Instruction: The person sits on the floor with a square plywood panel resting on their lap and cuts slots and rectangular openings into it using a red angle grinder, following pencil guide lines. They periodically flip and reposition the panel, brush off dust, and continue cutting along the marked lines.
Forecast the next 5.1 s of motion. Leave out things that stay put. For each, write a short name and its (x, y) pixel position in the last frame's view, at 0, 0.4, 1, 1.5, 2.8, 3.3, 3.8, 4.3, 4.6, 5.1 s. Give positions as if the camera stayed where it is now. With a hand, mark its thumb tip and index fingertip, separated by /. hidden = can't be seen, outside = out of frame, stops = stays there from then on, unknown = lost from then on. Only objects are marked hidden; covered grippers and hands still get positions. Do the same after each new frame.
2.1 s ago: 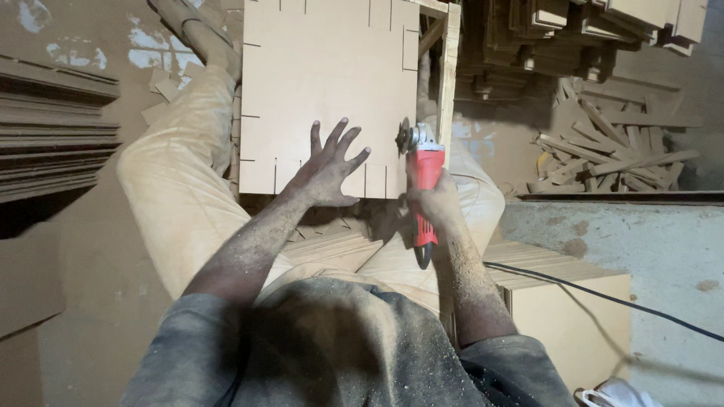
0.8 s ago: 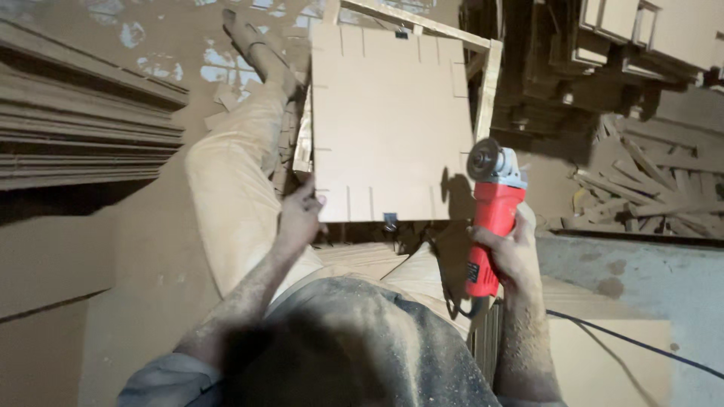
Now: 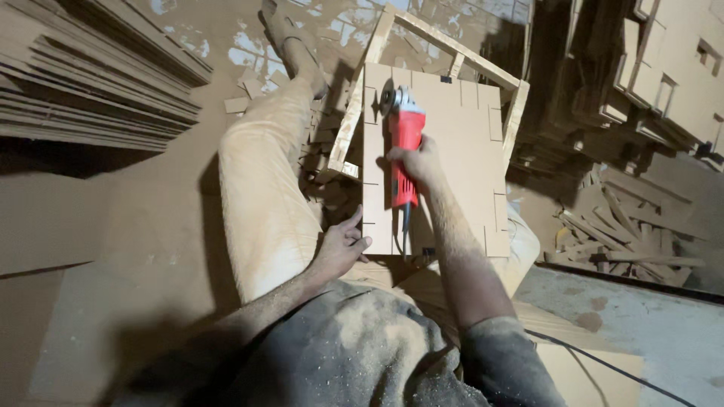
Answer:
red angle grinder: (406, 145) (404, 131) (402, 129) (404, 149) (401, 237) (399, 242) (412, 255) (455, 218) (438, 186) (435, 180)
slotted plywood panel: (434, 162) (430, 158) (431, 159) (432, 159) (427, 165) (426, 165) (427, 166) (417, 180) (422, 176) (421, 174)
left hand: (370, 240)/(360, 206) (368, 239)/(359, 204) (368, 239)/(361, 205) (368, 238)/(361, 205) (368, 249)/(364, 257) (367, 249)/(367, 253) (370, 244)/(375, 237) (351, 249)/(359, 240) stops
right hand: (390, 154)/(396, 139) (389, 142)/(395, 127) (388, 139)/(390, 133) (382, 162)/(388, 145) (379, 246)/(393, 226) (374, 253)/(386, 234) (399, 265)/(405, 240) (440, 231)/(449, 212) (424, 196)/(430, 183) (416, 181)/(426, 182)

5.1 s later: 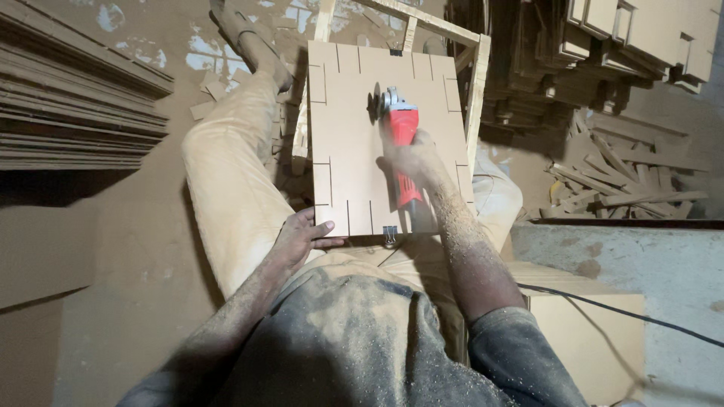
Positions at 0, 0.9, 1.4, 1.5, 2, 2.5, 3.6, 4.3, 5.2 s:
red angle grinder: (404, 144) (443, 143) (441, 143) (441, 144) (445, 158) (442, 200) (420, 200) (412, 194) (480, 223)
left hand: (332, 222)/(338, 213) (331, 219)/(337, 210) (331, 219)/(335, 211) (331, 219)/(335, 212) (331, 218)/(336, 210) (330, 219)/(334, 211) (335, 221)/(340, 211) (334, 219)/(341, 212) (329, 138)/(341, 143)
right hand: (385, 147)/(397, 147) (430, 155)/(435, 139) (427, 157)/(431, 144) (424, 150)/(430, 146) (430, 171)/(435, 148) (430, 211)/(440, 189) (407, 212)/(414, 191) (389, 209)/(397, 188) (465, 232)/(475, 213)

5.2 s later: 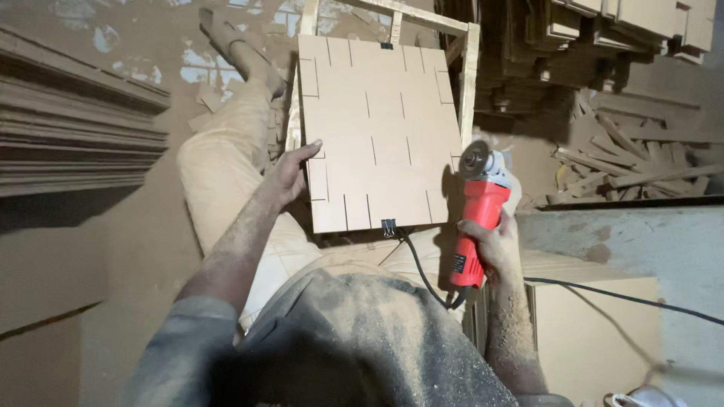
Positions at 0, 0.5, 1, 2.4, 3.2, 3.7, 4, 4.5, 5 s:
red angle grinder: (478, 215) (496, 212) (468, 179) (453, 127) (451, 186) (448, 187) (457, 183) (491, 179) (407, 180)
slotted plywood panel: (382, 131) (365, 120) (358, 114) (354, 107) (354, 104) (353, 106) (354, 105) (363, 112) (392, 139)
left hand: (319, 139)/(333, 144) (325, 149)/(330, 138) (389, 201)/(389, 209) (380, 196)/(386, 149) (381, 193)/(387, 146) (382, 194)/(386, 147) (379, 187)/(373, 139) (288, 148)/(274, 128) (322, 189)/(306, 168)
right hand: (463, 224)/(473, 205) (478, 220)/(488, 205) (454, 186)/(464, 169) (440, 139)/(446, 122) (441, 197)/(448, 181) (436, 198)/(449, 178) (444, 190)/(452, 171) (473, 191)/(483, 165) (395, 191)/(401, 167)

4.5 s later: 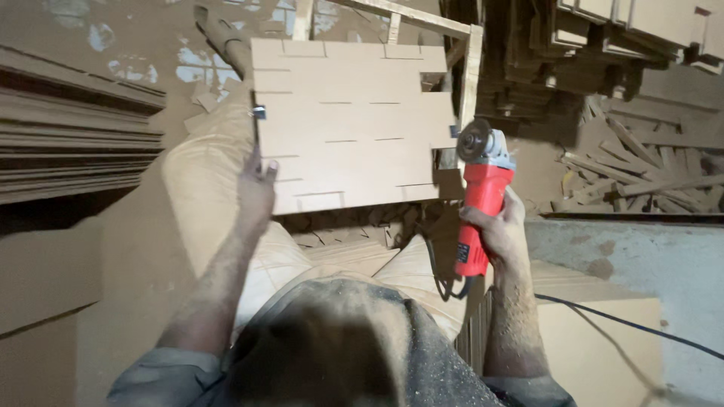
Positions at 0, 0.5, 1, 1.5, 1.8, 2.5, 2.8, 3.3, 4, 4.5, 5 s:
red angle grinder: (482, 200) (396, 197) (351, 148) (345, 149) (347, 151) (372, 233) (372, 235) (368, 237) (391, 176) (386, 170) (382, 189)
slotted plywood panel: (354, 122) (382, 153) (378, 150) stops
left hand: (275, 161)/(261, 139) (309, 204)/(293, 181) (311, 203)/(294, 183) (312, 203)/(294, 183) (309, 202)/(297, 181) (297, 187)/(303, 199) (297, 187)/(302, 198) (298, 189)/(304, 193) (300, 186)/(304, 197) stops
right hand: (462, 212)/(474, 185) (382, 209)/(391, 183) (339, 166)/(341, 143) (332, 165)/(338, 149) (336, 167)/(336, 144) (361, 253)/(362, 224) (359, 253)/(365, 224) (353, 253)/(362, 229) (378, 193)/(382, 168) (368, 182)/(386, 167) (366, 207)/(362, 185)

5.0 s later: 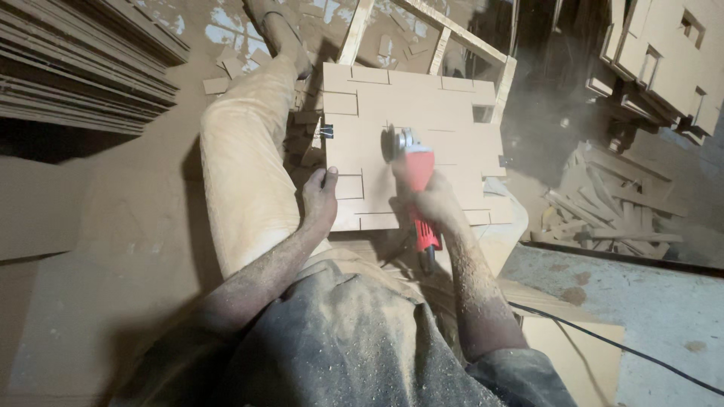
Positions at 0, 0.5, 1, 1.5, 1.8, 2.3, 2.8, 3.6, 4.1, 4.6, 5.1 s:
red angle grinder: (419, 184) (444, 173) (443, 172) (441, 185) (454, 194) (460, 181) (458, 185) (478, 184) (479, 184) (481, 206) (491, 222)
left hand: (334, 167)/(332, 182) (334, 167)/(331, 183) (333, 168)/(331, 185) (331, 169)/(332, 184) (323, 161)/(320, 176) (318, 161)/(318, 177) (317, 162)/(317, 177) (317, 162)/(321, 174) (315, 162)/(318, 174) (314, 161)/(316, 173) (384, 230)/(382, 186)
right hand: (401, 198)/(398, 177) (428, 185)/(436, 164) (419, 181)/(435, 166) (423, 199)/(427, 177) (435, 204)/(446, 181) (439, 191)/(446, 172) (438, 193)/(441, 173) (458, 195)/(467, 178) (458, 192)/(461, 177) (459, 217)/(464, 197) (467, 225)/(473, 213)

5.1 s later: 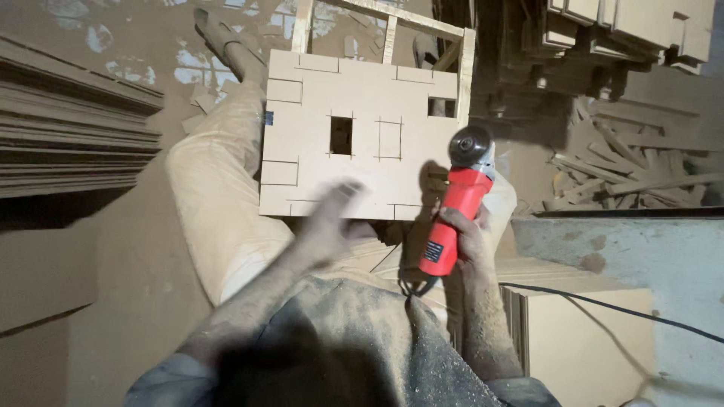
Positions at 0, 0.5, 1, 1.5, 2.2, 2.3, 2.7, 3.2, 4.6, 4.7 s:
red angle grinder: (457, 206) (431, 206) (503, 286) (551, 358) (579, 362) (580, 358) (590, 354) stops
slotted plywood panel: (360, 137) (360, 137) (364, 144) (367, 143) (355, 139) (355, 139) (332, 130) (339, 125) (345, 123) (349, 124)
blue binder clip: (466, 156) (466, 156) (466, 156) (466, 156) (466, 156) (466, 156) (466, 156) (429, 142) hidden hidden
dark binder clip: (269, 118) (269, 118) (269, 118) (269, 118) (269, 118) (269, 118) (269, 118) (238, 94) hidden hidden
left hand: (360, 233)/(351, 189) (390, 269)/(399, 236) (345, 216)/(338, 209) (331, 201)/(323, 198) (274, 150)/(260, 146) (271, 148)/(262, 145) (243, 133)/(237, 132) (237, 83)/(245, 88) (317, 190)/(313, 187) (317, 193)/(312, 188)
right hand: (445, 211)/(450, 197) (416, 214)/(420, 197) (462, 293)/(476, 265) (535, 351)/(541, 336) (540, 354)/(541, 372) (535, 348)/(550, 369) (447, 181)/(454, 175) (437, 137)/(428, 146) (448, 154)/(434, 162) (443, 161)/(431, 166)

